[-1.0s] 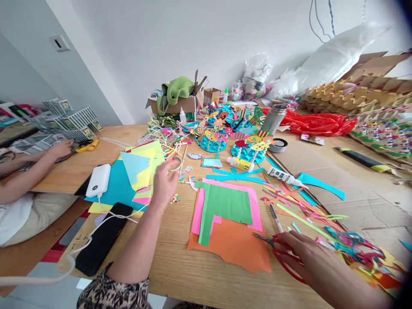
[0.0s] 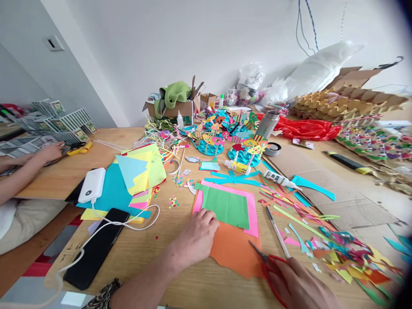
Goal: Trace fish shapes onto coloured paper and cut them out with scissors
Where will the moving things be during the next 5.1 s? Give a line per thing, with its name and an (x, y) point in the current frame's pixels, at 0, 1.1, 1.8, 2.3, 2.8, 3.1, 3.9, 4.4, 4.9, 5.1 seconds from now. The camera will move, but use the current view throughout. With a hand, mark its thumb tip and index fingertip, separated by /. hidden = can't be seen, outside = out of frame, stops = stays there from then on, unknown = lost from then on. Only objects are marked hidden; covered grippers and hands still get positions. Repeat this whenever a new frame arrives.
red-handled scissors: (270, 266) hidden hidden hidden hidden (284, 274) stops
large yellow paper sheet: (150, 164) (150, 164) (145, 157) (142, 157) (140, 158) (142, 157) (145, 159) (170, 133) (225, 162) (242, 187)
left hand: (210, 233)/(218, 231) (147, 176)/(140, 173) (144, 179)/(139, 182) (143, 179)/(137, 183) (141, 180)/(136, 183) (144, 189)/(137, 183) (138, 184)/(134, 182) (141, 184)/(136, 183) unknown
right hand: (275, 268)/(268, 271) (162, 176)/(163, 178) (144, 165)/(149, 163) (141, 168)/(145, 166) (143, 166)/(147, 164) (143, 166)/(147, 164) (153, 151)/(154, 151) (185, 112)/(184, 115) (282, 132)/(283, 135) (301, 161)/(311, 166)

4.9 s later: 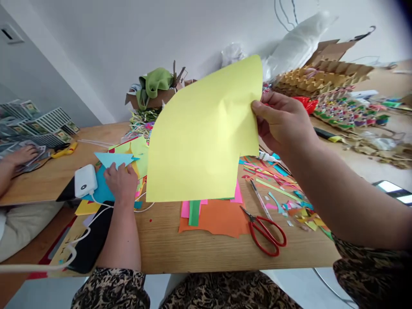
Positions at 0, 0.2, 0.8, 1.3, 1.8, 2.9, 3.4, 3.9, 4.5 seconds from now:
red-handled scissors: (261, 230) (261, 230) (261, 230) (261, 230) (278, 234) (274, 235) stops
large yellow paper sheet: (203, 142) (218, 162) (246, 201) (216, 214) (216, 224) (220, 222) (280, 228) (261, 218) (245, 213)
right hand: (250, 106)/(250, 108) (266, 130)/(274, 134) (284, 210)/(280, 209) (266, 233)/(261, 228) (280, 235)/(276, 231) (269, 261)/(250, 196) unknown

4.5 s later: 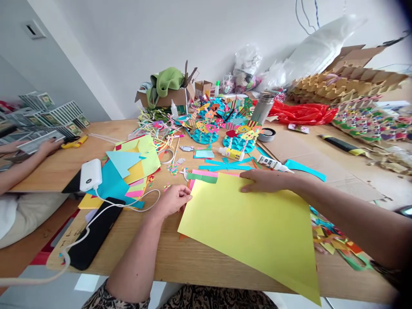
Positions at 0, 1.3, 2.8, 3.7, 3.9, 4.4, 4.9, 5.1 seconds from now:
large yellow paper sheet: (252, 225) (203, 218) (194, 226) (183, 213) stops
small grey fish template: (181, 160) (181, 160) (179, 162) (229, 215) (227, 217) (226, 220) (227, 224) (228, 225)
left hand: (195, 198)/(191, 198) (177, 201)/(184, 183) (218, 281)/(215, 238) (213, 220)/(218, 218) (215, 224)/(223, 225) (211, 231)/(221, 228) (212, 236)/(225, 227) (215, 241)/(229, 229)
right hand: (241, 191)/(240, 184) (248, 182)/(245, 187) (176, 162)/(176, 158) (228, 210)/(238, 210) (228, 215)/(236, 217) (228, 220)/(226, 215) (231, 226)/(223, 221) (232, 225)/(223, 219)

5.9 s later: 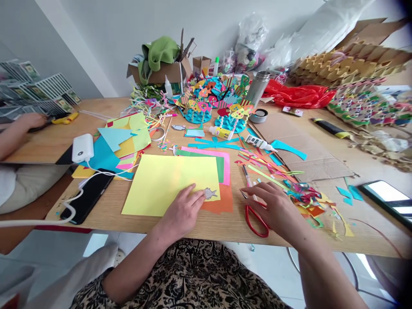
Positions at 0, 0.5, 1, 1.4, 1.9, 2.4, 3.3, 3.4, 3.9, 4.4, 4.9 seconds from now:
red-handled scissors: (254, 218) (256, 214) (237, 206) (232, 213) (232, 213) (232, 213) (232, 213) (232, 213) (232, 213) (232, 213) (237, 209)
clear pen with black tip: (247, 177) (247, 177) (247, 177) (243, 178) (257, 172) (260, 177) (225, 193) (225, 193) (225, 193) (241, 189) (254, 203)
left hand: (195, 205)/(207, 197) (198, 207)/(208, 197) (198, 207)/(210, 198) (198, 207)/(209, 197) (198, 207)/(210, 198) (198, 208)/(209, 198) (201, 208)/(210, 197) (203, 208)/(210, 198) (207, 214)/(213, 201) (212, 215)/(215, 206) (213, 216)/(215, 206)
right hand: (246, 198)/(241, 192) (257, 212)/(257, 205) (239, 205)/(240, 204) (250, 185)/(246, 175) (260, 175)/(251, 170) (251, 183)/(260, 175) (225, 195)/(215, 194) (224, 195)/(216, 196) (226, 196)/(216, 196) (237, 192)/(224, 184) (239, 209)/(241, 201)

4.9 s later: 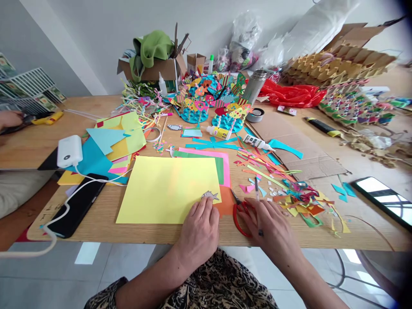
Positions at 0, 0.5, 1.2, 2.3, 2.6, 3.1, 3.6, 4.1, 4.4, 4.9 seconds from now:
red-handled scissors: (241, 214) (257, 203) stops
clear pen with black tip: (258, 206) (241, 193) (224, 192) (241, 186) (244, 184) (228, 167) (213, 181) (214, 179) (212, 181) (215, 179)
left hand: (215, 221)/(217, 210) (217, 222)/(216, 211) (219, 223)/(216, 209) (221, 223)/(218, 210) (221, 223)/(217, 210) (221, 223)/(217, 212) (220, 223)/(216, 217) stops
right hand: (242, 213)/(243, 203) (235, 201)/(227, 193) (221, 199)/(213, 196) (234, 186)/(225, 176) (235, 185)/(228, 174) (220, 165)/(219, 171) (207, 178)/(212, 187) stops

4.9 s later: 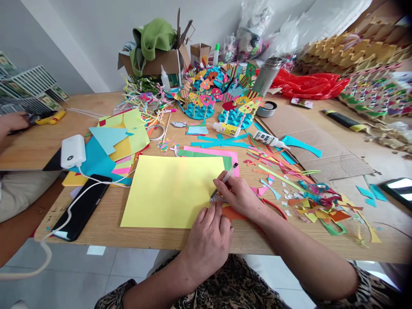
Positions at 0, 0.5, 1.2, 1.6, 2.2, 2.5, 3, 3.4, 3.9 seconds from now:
left hand: (230, 227)/(225, 224) (237, 233)/(226, 223) (243, 234)/(228, 220) (241, 228)/(228, 219) stops
right hand: (215, 181)/(221, 190) (215, 182)/(221, 190) (215, 188)/(221, 190) (218, 189)/(221, 191) (218, 188)/(221, 190) (221, 186)/(223, 189) stops

